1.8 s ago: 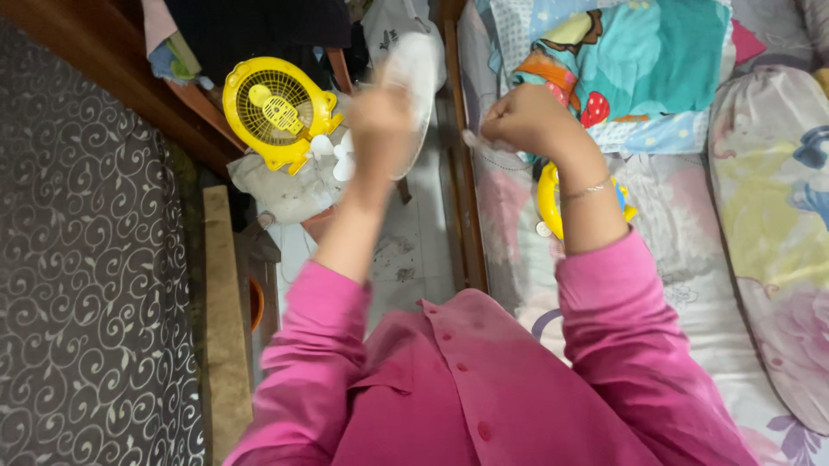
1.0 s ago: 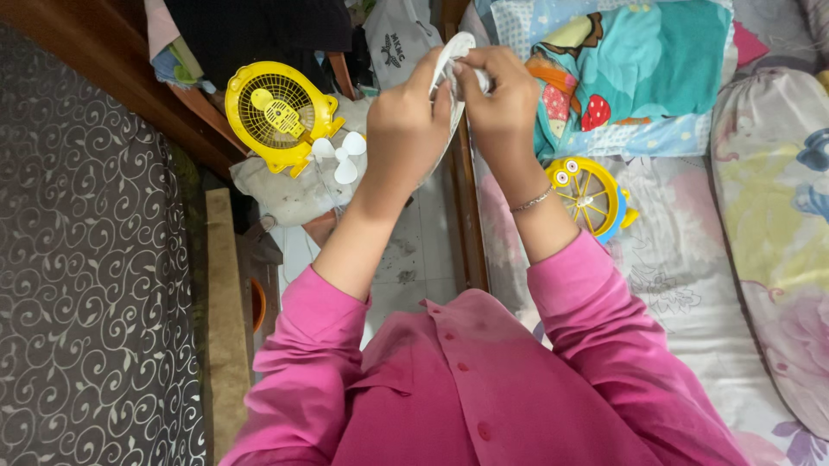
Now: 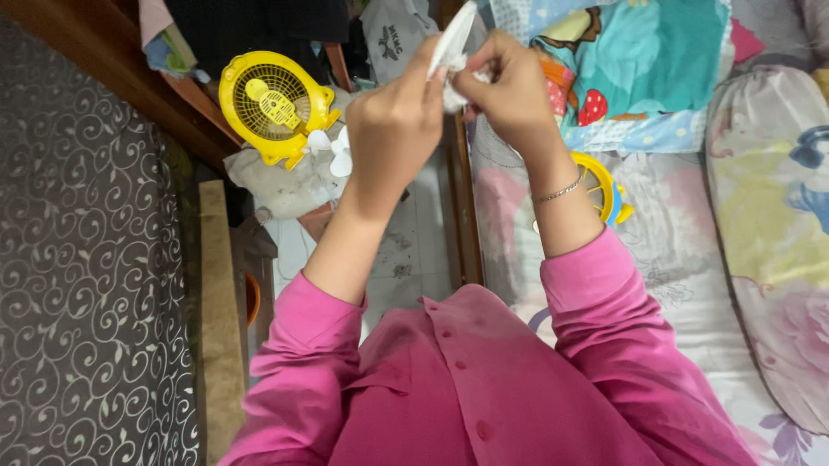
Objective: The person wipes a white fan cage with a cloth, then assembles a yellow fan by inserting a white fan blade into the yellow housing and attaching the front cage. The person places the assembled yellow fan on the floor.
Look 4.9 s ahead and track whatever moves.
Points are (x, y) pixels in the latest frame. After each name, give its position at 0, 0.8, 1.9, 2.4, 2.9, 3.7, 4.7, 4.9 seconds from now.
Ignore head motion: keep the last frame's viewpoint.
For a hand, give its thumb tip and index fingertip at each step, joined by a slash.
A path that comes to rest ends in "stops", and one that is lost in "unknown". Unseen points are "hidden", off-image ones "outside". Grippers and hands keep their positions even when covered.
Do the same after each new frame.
white round fan cage: (451, 54) (395, 68) (440, 44) (439, 96) (445, 88) stops
small white cloth: (462, 85) (510, 73) (469, 47) (505, 55) (499, 21) (497, 26) (460, 19) (484, 61)
left hand: (435, 69)/(436, 38) (326, 41)/(317, 1) (434, 74)/(429, 38) (426, 68)/(382, 7) (426, 61)/(407, 65) (432, 71)/(413, 76) (413, 49)/(405, 70) (420, 53)/(408, 71)
right hand: (455, 72)/(474, 67) (523, 63)/(509, 35) (476, 47)/(482, 34) (510, 64)/(521, 46) (502, 36)/(518, 14) (494, 40)/(492, 36) (457, 47)/(458, 39) (468, 40)/(472, 35)

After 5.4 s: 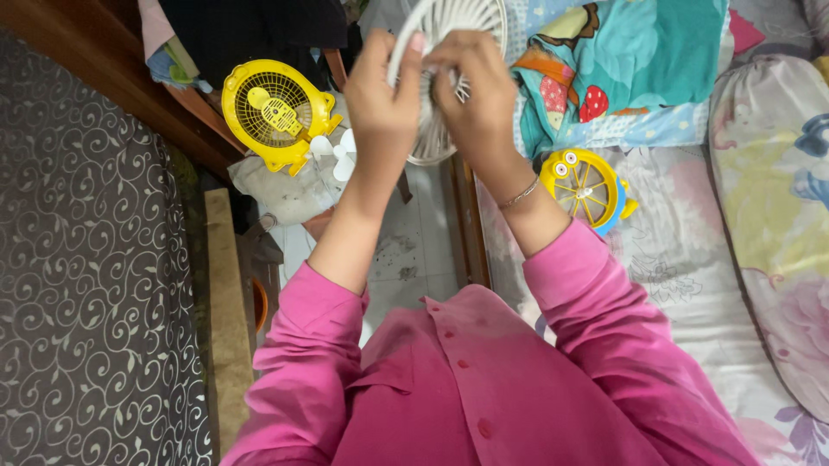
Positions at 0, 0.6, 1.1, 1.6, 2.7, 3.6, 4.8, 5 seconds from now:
white round fan cage: (447, 75) (414, 14) (462, 37) (433, 25) (385, 6) (455, 52) (452, 19) (440, 26)
small white cloth: (456, 83) (508, 56) (499, 65) (466, 89) (414, 148) (479, 38) (498, 35) (471, 28)
left hand: (418, 39)/(404, 65) outside (474, 23)/(458, 13) (413, 21)/(398, 8) outside (453, 50)/(426, 69) (431, 42)/(417, 38) (421, 38)/(409, 31)
right hand: (444, 63)/(441, 50) (519, 58)/(522, 51) (478, 49)/(486, 42) (468, 89)/(473, 82) (430, 146)/(427, 140) (488, 30)/(486, 22) (476, 36)/(483, 28) (472, 29)/(476, 17)

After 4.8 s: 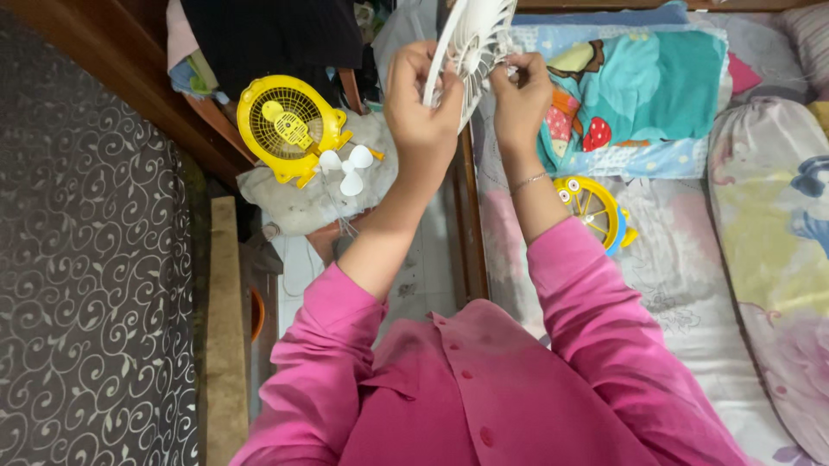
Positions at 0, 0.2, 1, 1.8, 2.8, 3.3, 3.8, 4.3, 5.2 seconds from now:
white round fan cage: (469, 52) (457, 57) (461, 73) (442, 86) (461, 103) (452, 69) (437, 41) (466, 56) (477, 67)
small white cloth: (509, 67) (485, 60) (490, 71) (545, 47) (526, 64) (520, 40) (507, 81) (494, 21) (515, 23)
left hand: (449, 72)/(436, 67) (440, 68)/(429, 61) (440, 83)/(426, 76) (414, 86)/(399, 80) (389, 53)/(379, 29) (394, 50)/(413, 38) (378, 45)/(391, 19) (441, 62)/(452, 39) (458, 63)/(445, 16)
right hand: (489, 67)/(496, 60) (485, 61)/(490, 50) (496, 48)/(499, 40) (549, 46)/(554, 33) (539, 60)/(525, 43) (511, 61)/(516, 48) (500, 77)/(502, 67) (502, 37)/(511, 24) (507, 7)/(520, 1)

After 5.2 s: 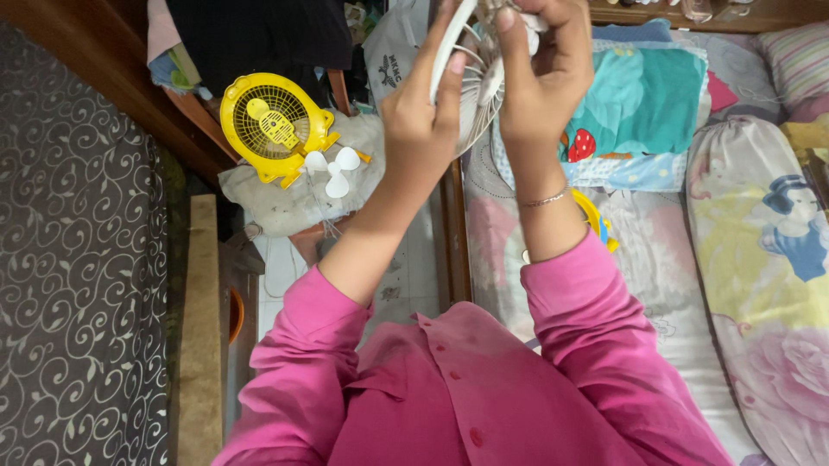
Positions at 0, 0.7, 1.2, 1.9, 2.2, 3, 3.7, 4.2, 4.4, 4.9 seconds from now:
white round fan cage: (477, 67) (473, 42) (499, 40) (474, 50) (477, 81) (448, 73) (445, 64) (441, 59) (440, 77) (432, 84)
small white cloth: (516, 26) (493, 62) (519, 66) (500, 58) outside (495, 59) (445, 96) (535, 47) (517, 63) (511, 79)
left hand: (458, 62)/(447, 15) (466, 68)/(464, 34) (477, 69)/(474, 49) (462, 54)/(458, 35) (450, 54)/(456, 44) (419, 46)/(425, 35) (391, 44)/(400, 44) (453, 108)/(459, 86) (469, 136)/(481, 105) (374, 48)/(388, 43)
right hand: (508, 9)/(522, 4) (482, 59)/(482, 43) (502, 59)/(515, 58) (499, 50)/(499, 40) (535, 13)/(536, 3) (491, 42)/(493, 35) (444, 111)/(442, 102) (545, 40)/(523, 31) (510, 46)/(509, 37) (501, 58)/(523, 56)

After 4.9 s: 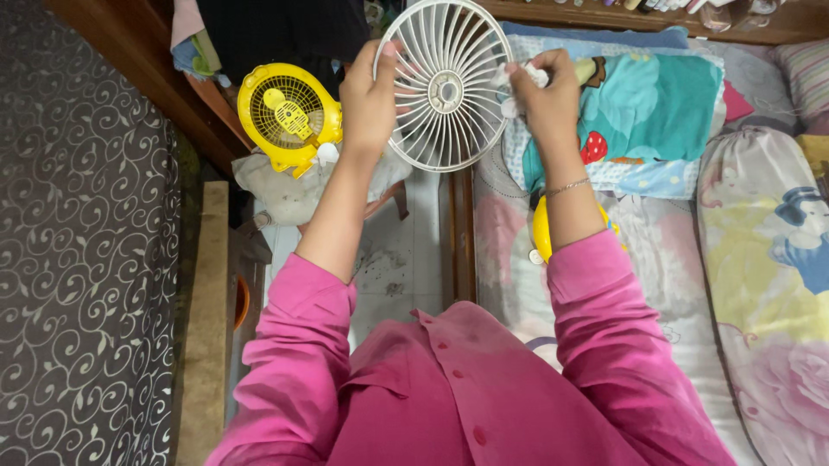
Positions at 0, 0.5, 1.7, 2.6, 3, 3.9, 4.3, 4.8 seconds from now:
white round fan cage: (443, 87) (431, 50) (451, 58) (490, 57) (480, 55) (480, 66) (480, 74) (476, 91)
small white cloth: (521, 85) (463, 97) (456, 122) (519, 99) (497, 110) (487, 112) (472, 103) (487, 120)
left hand: (388, 50)/(401, 46) (367, 43)/(375, 24) (394, 58)/(392, 36) (451, 41)/(444, 16) (434, 33)/(429, 12) (449, 59)/(447, 40) (448, 54)/(448, 37) (420, 49)/(432, 54)
right hand: (511, 64)/(533, 63) (458, 111)/(461, 97) (468, 115)/(467, 97) (527, 83)/(537, 73) (494, 108)/(497, 93) (476, 109)/(475, 93) (475, 120)/(473, 96) (487, 125)/(479, 107)

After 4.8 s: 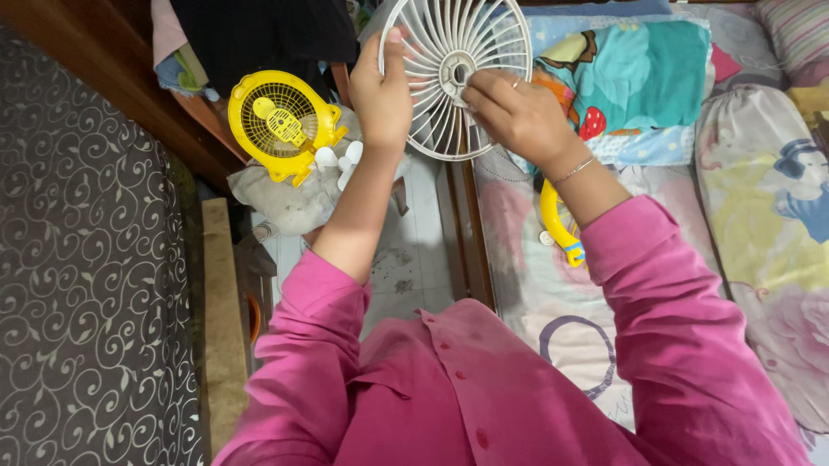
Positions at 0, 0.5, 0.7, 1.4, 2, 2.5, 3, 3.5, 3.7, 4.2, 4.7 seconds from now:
white round fan cage: (457, 73) (443, 62) (445, 57) (458, 57) (468, 73) (465, 78) (467, 86) (467, 83) (458, 92) (455, 72) (435, 105)
small white cloth: (471, 104) (462, 94) (486, 80) (456, 81) (465, 98) (463, 86) (507, 34) (445, 37) (482, 24) (507, 22) (443, 64)
left hand: (394, 32)/(408, 36) (403, 42)/(404, 29) (392, 42)/(392, 25) (431, 42)/(427, 26) (438, 43)/(434, 28) (430, 40)/(429, 31) (438, 55)/(433, 45) (454, 61)/(443, 59) (451, 62)/(446, 51) (432, 46)/(426, 34) (446, 73)/(430, 51)
right hand: (473, 109)/(462, 90) (457, 93)/(451, 84) (498, 66)/(488, 59) (460, 86)/(454, 65) (480, 100)/(464, 92) (478, 82)/(469, 71) (513, 33)/(524, 12) (476, 51)/(471, 34) (496, 26)/(496, 4) (514, 27)/(518, 9) (464, 65)/(463, 46)

